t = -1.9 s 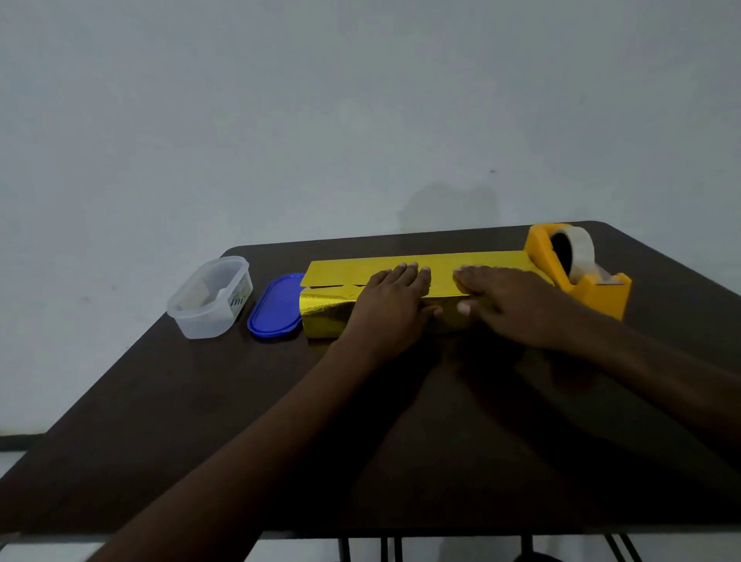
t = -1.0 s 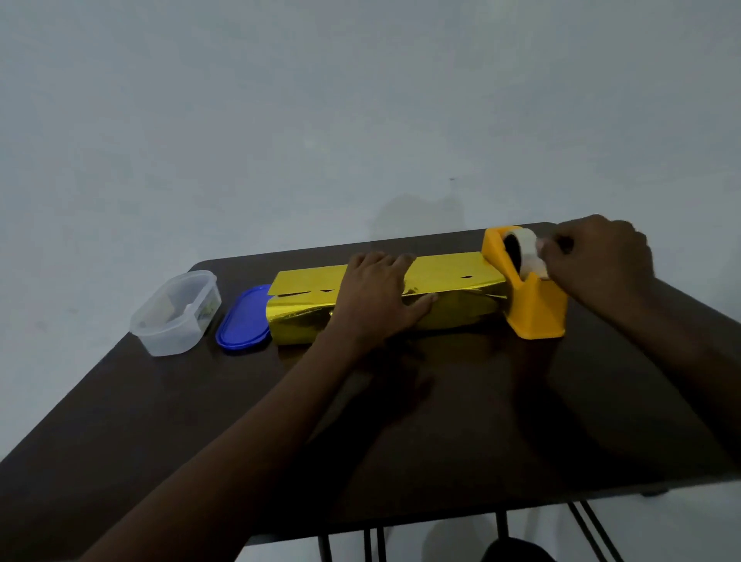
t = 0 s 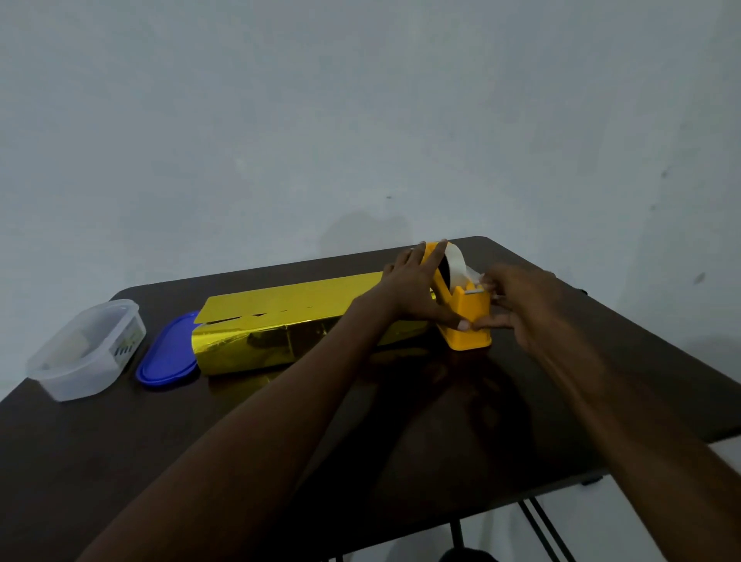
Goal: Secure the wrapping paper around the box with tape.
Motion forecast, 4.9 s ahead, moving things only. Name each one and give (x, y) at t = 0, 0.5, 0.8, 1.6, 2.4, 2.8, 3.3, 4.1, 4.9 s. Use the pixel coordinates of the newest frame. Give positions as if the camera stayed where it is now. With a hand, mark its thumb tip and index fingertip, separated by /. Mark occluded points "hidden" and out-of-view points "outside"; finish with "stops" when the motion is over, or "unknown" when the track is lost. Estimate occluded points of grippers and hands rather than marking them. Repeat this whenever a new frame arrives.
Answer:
box wrapped in gold foil paper: (315, 321) (315, 321) (315, 321) (315, 321) (332, 315) (326, 317) stops
left hand: (463, 324)/(442, 238) (458, 325)/(443, 240) (457, 327)/(442, 242) (451, 323)/(432, 240) (337, 334)/(319, 280) (286, 343)/(259, 291) (286, 342)/(257, 293) (283, 345)/(258, 295) (282, 349)/(256, 291)
right hand: (479, 279)/(484, 283) (485, 305)/(482, 314) (485, 306)/(482, 315) (473, 318)/(471, 334) (343, 281)/(352, 295) (316, 280)/(331, 294) (265, 299)/(291, 298) (275, 313)/(321, 295) (323, 335)/(304, 294)

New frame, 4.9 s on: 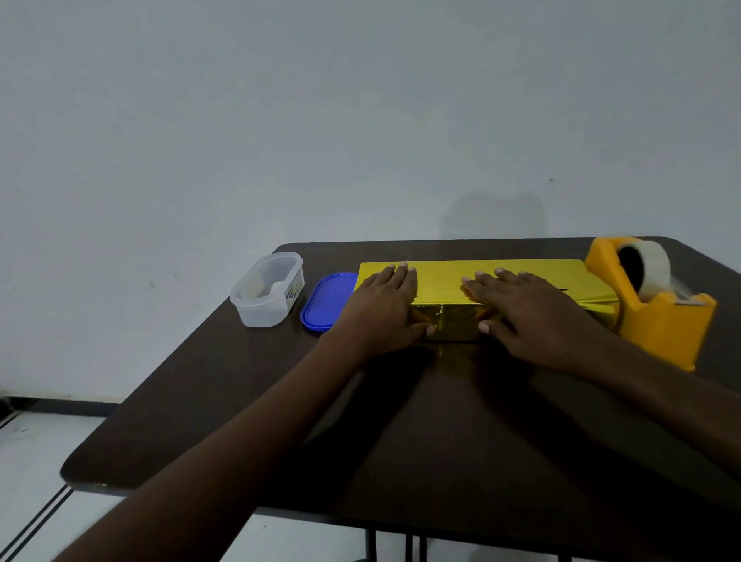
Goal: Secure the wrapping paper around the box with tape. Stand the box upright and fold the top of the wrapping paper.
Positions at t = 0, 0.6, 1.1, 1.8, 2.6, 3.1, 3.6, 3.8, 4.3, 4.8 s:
box wrapped in gold foil paper: (477, 299) (482, 298) (468, 305) (493, 152) (484, 240) (486, 248) (485, 248) (489, 248) (485, 249) (487, 256)
left hand: (434, 323)/(413, 263) (455, 292)/(436, 264) (467, 264)/(450, 278) (457, 177)/(447, 131) (533, 141)/(507, 114) (556, 144)/(523, 142) (482, 165)/(480, 145) (476, 131)/(486, 122) (429, 106)/(448, 96) (443, 180)/(442, 180)
right hand: (479, 319)/(464, 273) (502, 309)/(500, 270) (517, 288)/(522, 317) (523, 166)/(542, 113) (526, 233)/(509, 194) (528, 237)/(512, 198) (529, 240)/(521, 191) (534, 242)/(522, 190) (534, 244)/(518, 196) (528, 246)/(516, 201)

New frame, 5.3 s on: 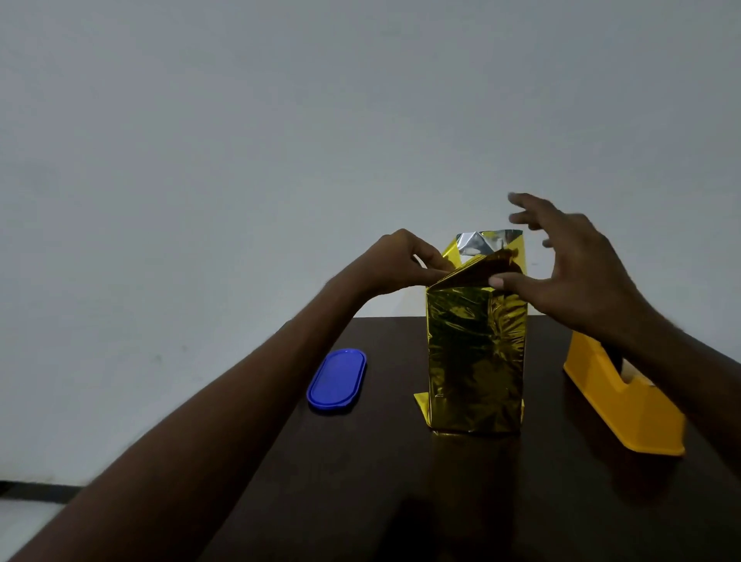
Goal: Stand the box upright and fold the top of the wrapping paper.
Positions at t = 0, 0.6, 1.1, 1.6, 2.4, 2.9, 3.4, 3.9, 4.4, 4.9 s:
box wrapped in gold foil paper: (476, 342) (475, 344) (476, 347) (478, 348) (498, 351) (509, 350) stops
left hand: (445, 276)/(451, 269) (455, 278)/(459, 271) (466, 276)/(460, 275) (464, 285)/(460, 273) (488, 285)/(486, 275) (498, 286)/(495, 273) stops
right hand: (488, 281)/(511, 198) (485, 305)/(485, 296) (486, 323)/(482, 313) (532, 299)/(523, 284) (678, 371)/(703, 371) (651, 364)/(658, 363) (678, 380)/(680, 401) (673, 400)/(663, 407) (670, 409)/(662, 416) (629, 334)/(624, 354)

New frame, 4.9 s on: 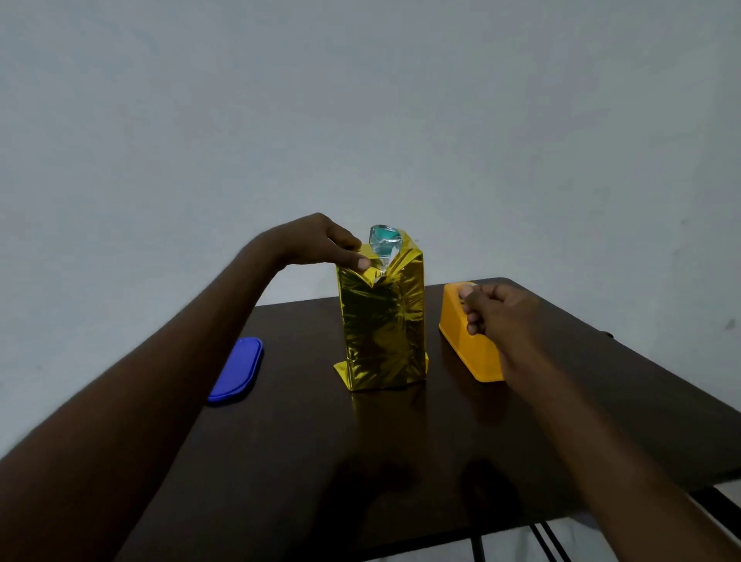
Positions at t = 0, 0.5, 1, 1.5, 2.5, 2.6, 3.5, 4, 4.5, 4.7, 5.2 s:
box wrapped in gold foil paper: (383, 315) (382, 313) (382, 314) (381, 315) (369, 308) (369, 308) (377, 308) (365, 311) stops
left hand: (366, 259)/(365, 246) (365, 262)/(359, 251) (363, 263)/(358, 254) (364, 261)/(360, 254) (375, 253)/(335, 237) (383, 251)/(338, 245) (352, 243)/(354, 235) (368, 239)/(367, 222) (353, 231)/(354, 220) (353, 230)/(351, 219) (351, 189)/(327, 196)
right hand: (466, 287)/(463, 303) (371, 229)/(382, 233) (357, 246)/(374, 244) (359, 240)/(392, 251) (385, 196)/(392, 205) (394, 190)/(383, 198) (359, 282)/(385, 242) (399, 278)/(393, 249) (403, 257)/(399, 253) (407, 225)/(396, 249) (385, 222)/(400, 244)

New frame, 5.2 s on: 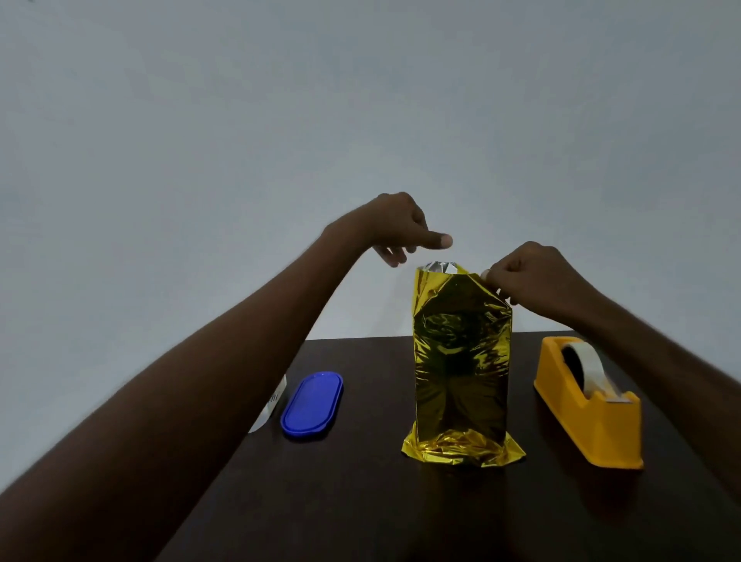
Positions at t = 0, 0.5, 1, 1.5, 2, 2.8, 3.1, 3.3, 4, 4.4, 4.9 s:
left hand: (449, 240)/(421, 244) (435, 241)/(432, 235) (444, 282)/(446, 271) (418, 293)/(413, 293) (437, 302)/(435, 295) (442, 308)/(447, 294) (440, 309)/(442, 294) (443, 311)/(446, 296) (449, 310)/(450, 291) (458, 313)/(454, 293) (460, 314)/(457, 294)
right hand: (483, 274)/(499, 296) (476, 272)/(487, 297) (470, 275)/(472, 290) (466, 288)/(471, 300) (465, 306)/(469, 301) (465, 305)/(448, 294) (518, 274)/(505, 276) (576, 345)/(591, 343) (574, 373)/(610, 369) (625, 399)/(620, 415) (624, 416)/(628, 420)

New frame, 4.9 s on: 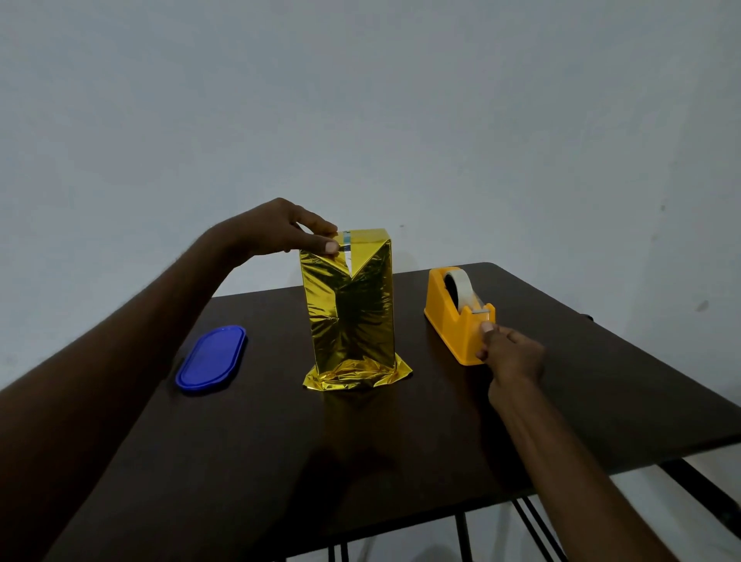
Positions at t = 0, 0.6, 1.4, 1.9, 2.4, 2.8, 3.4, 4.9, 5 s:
left hand: (341, 241)/(346, 228) (342, 245)/(343, 230) (332, 245)/(335, 228) (330, 246)/(336, 229) (330, 245)/(334, 229) (330, 246)/(332, 228) (340, 238)/(324, 222) (329, 211)/(331, 207) (330, 207)/(335, 205)
right hand: (485, 322)/(489, 326) (469, 320)/(469, 322) (348, 216)/(359, 221) (330, 232)/(362, 228) (337, 233)/(357, 244) (349, 217)/(358, 232) (369, 209)/(361, 210) (366, 265)/(357, 228) (367, 265)/(358, 224)

